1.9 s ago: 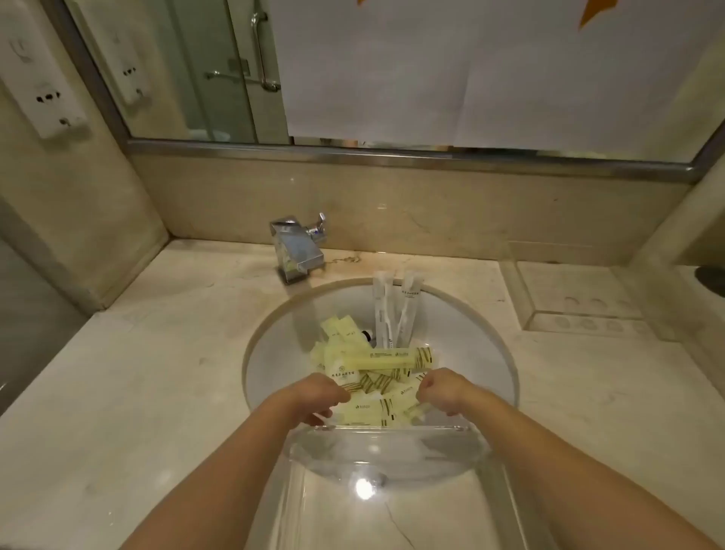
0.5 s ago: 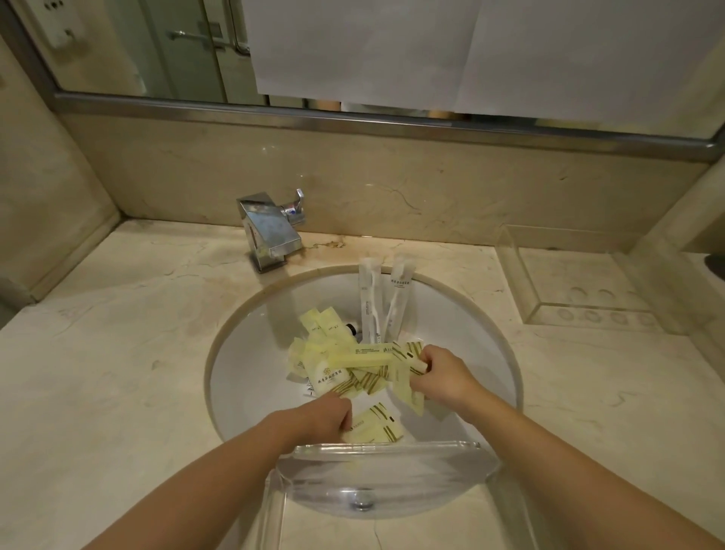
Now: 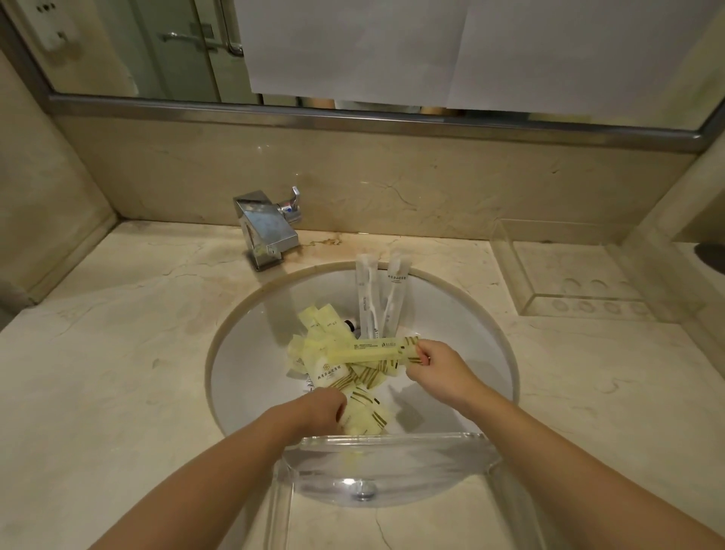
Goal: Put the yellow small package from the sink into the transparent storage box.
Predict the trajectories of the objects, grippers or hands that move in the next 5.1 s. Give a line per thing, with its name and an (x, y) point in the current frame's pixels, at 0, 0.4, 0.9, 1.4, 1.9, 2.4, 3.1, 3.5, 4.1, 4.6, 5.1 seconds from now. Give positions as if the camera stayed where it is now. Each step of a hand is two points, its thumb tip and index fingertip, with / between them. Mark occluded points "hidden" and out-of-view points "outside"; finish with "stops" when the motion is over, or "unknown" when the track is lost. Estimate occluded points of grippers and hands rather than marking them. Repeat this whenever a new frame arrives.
small yellow striped sachet: (361, 414) (339, 346) (390, 376) (362, 516) outside outside outside stops
small yellow striped sachet: (412, 354) (417, 353) (424, 366) (401, 462) outside outside outside stops
small yellow and white sachet: (328, 367) (328, 367) (328, 367) (328, 367) (328, 367) (328, 367) (328, 367) (328, 367) (321, 374) (349, 373) (365, 363)
left hand: (340, 430)/(338, 421) (326, 363)/(320, 361) (371, 378)/(364, 326) (321, 501)/(336, 487) outside outside/(348, 543) (299, 380)/(291, 386) (272, 385)/(282, 386) (298, 367)/(310, 362) (285, 340)/(276, 328) (303, 340)/(305, 341)
right hand: (411, 369)/(427, 363) (383, 339)/(392, 323) (384, 391)/(366, 360) (375, 470)/(380, 425) outside/(420, 547) outside (386, 394)/(396, 411) (354, 385)/(361, 390) (327, 382)/(325, 375) (354, 366)/(361, 334) (362, 362)/(366, 339)

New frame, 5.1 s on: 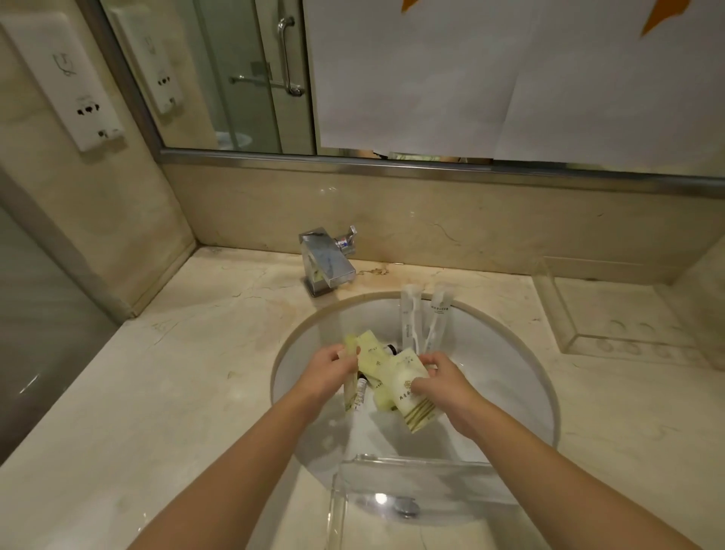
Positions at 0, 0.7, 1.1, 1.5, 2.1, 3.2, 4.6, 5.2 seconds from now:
small yellow striped sachet: (350, 376) (379, 444) (390, 500) outside outside outside stops
small yellow and white sachet: (410, 389) (456, 427) (469, 484) outside outside outside stops
long yellow packet: (416, 382) (416, 382) (416, 382) (416, 382) (416, 382) (416, 382) (418, 402) (443, 392)
long yellow packet: hidden hidden (383, 382) (383, 382) (383, 382) (383, 382) (387, 378) (395, 368)
left hand: (357, 364)/(358, 366) (389, 433)/(398, 415) (409, 493)/(419, 459) outside/(424, 528) outside (404, 459)/(398, 454) (367, 376)/(362, 360) (360, 367)/(371, 367)
right hand: (409, 388)/(412, 366) (464, 406)/(462, 382) (491, 471)/(473, 434) outside/(482, 537) outside (452, 474)/(456, 472) (415, 388)/(420, 388) (444, 388)/(453, 364)

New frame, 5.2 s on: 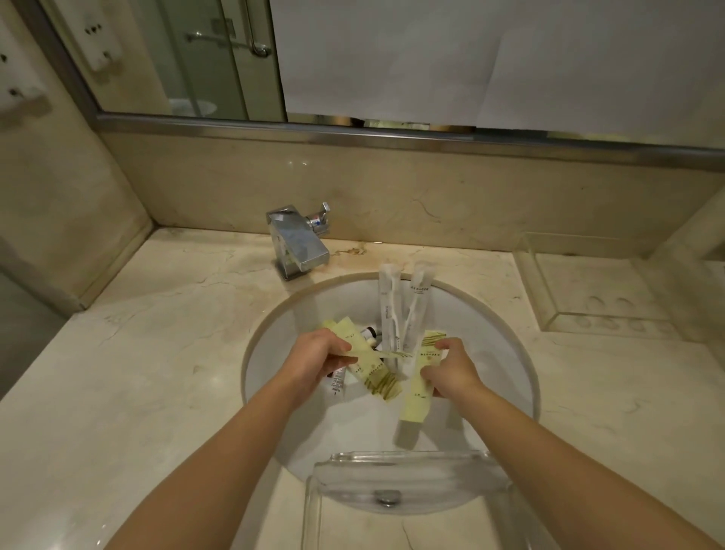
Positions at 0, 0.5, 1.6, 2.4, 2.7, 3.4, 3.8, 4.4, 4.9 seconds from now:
long yellow packet: (424, 375) (419, 383) (418, 545) (406, 549) stops
long yellow packet: (374, 354) (384, 400) (407, 510) (415, 506) (413, 502) (396, 509) stops
left hand: (338, 355)/(348, 354) (381, 411)/(376, 383) (362, 504)/(365, 504) (377, 539)/(357, 469) (367, 537)/(351, 481) (350, 438)/(345, 432) (334, 390)/(333, 392) (365, 379)/(370, 375) (369, 373)/(365, 367)
right hand: (425, 372)/(434, 346) (420, 381)/(411, 370) (423, 515)/(419, 509) (470, 495)/(465, 475) (486, 512)/(481, 473) (452, 445)/(450, 442) (401, 396)/(403, 396) (376, 387)/(375, 389) (367, 384)/(366, 387)

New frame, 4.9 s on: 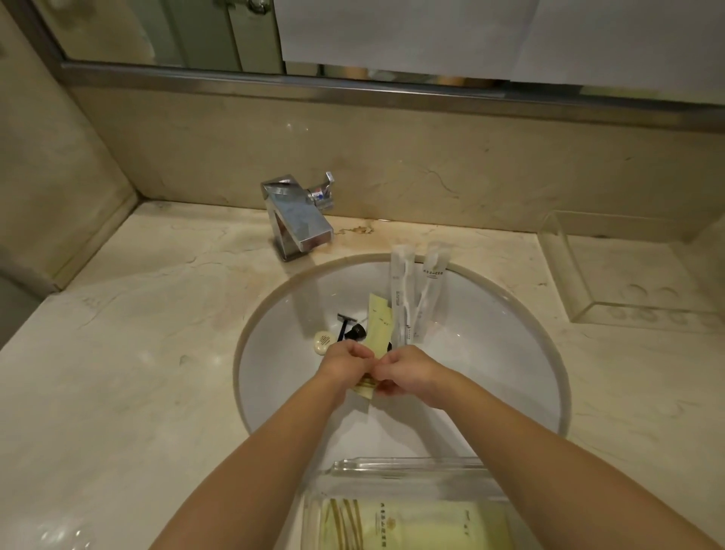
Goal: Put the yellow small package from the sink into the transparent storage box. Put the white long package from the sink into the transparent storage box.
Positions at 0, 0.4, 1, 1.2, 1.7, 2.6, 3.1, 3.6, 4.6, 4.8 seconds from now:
long yellow packet: (376, 340) (380, 353) (375, 430) (396, 486) outside (421, 517) (414, 526) stops
long white toothbrush package: (428, 293) (428, 293) (428, 293) (428, 293) (428, 293) (428, 293) (428, 293) (428, 293) (411, 310) (407, 298)
long white toothbrush package: (402, 296) hidden hidden hidden hidden hidden hidden hidden (427, 347) (434, 311)
left hand: (376, 364)/(372, 358) (362, 367)/(361, 341) (350, 442)/(372, 419) (368, 502)/(390, 481) (374, 538)/(385, 523) (357, 508)/(356, 494) (369, 438)/(363, 419) (380, 342)/(380, 337) (414, 315)/(414, 314) (407, 317)/(410, 313)
right hand: (374, 377)/(373, 381) (392, 342)/(403, 332) (403, 428)/(422, 410) (429, 492)/(450, 481) outside (477, 519)/(489, 522) (482, 447)/(487, 459) (436, 368)/(432, 354) (413, 317)/(410, 316) (428, 314)/(425, 311)

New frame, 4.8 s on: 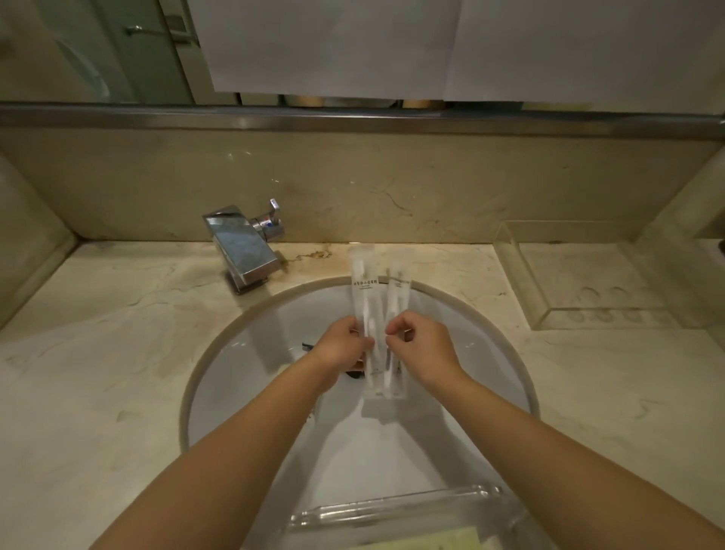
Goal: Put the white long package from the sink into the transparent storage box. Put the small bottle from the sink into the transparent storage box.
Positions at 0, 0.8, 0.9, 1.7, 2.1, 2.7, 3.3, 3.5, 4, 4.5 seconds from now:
long white toothbrush package: (369, 321) (356, 459) (364, 513) outside (415, 546) outside stops
long white toothbrush package: (397, 332) (507, 412) (525, 449) outside outside outside outside outside stops
left hand: (371, 341)/(374, 337) (340, 470)/(355, 443) (346, 512)/(360, 480) outside outside/(352, 540) outside outside (332, 511)/(299, 523) (293, 426)/(286, 418) (317, 378)/(323, 358)
right hand: (390, 336)/(386, 334) (517, 399)/(490, 385) (519, 413)/(506, 417) (532, 538)/(515, 528) outside outside outside (471, 523)/(475, 524) (373, 412)/(370, 401) (358, 376)/(350, 347)

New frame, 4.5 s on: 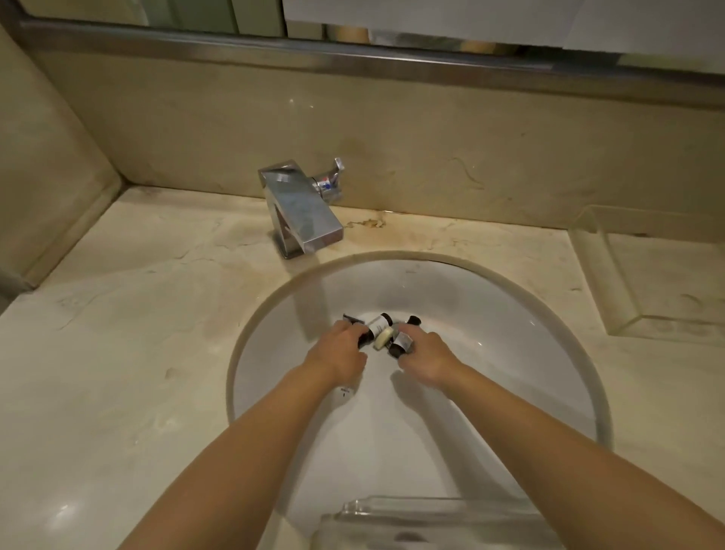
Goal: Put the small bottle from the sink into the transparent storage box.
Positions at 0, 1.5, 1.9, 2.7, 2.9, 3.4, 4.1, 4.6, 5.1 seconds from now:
small dark bottle with white label: (375, 328) (395, 387) (391, 375) (363, 463) (369, 538) outside outside outside outside
small dark bottle with white label: (403, 339) (439, 395) (444, 390) (472, 456) (482, 518) outside outside outside outside
left hand: (359, 354)/(365, 332) (390, 398)/(382, 378) (391, 379)/(401, 381) (372, 537)/(384, 495) outside outside outside outside outside
right hand: (403, 357)/(394, 324) (437, 388)/(447, 381) (455, 376)/(457, 378) (473, 499)/(459, 458) outside/(476, 543) outside outside outside outside

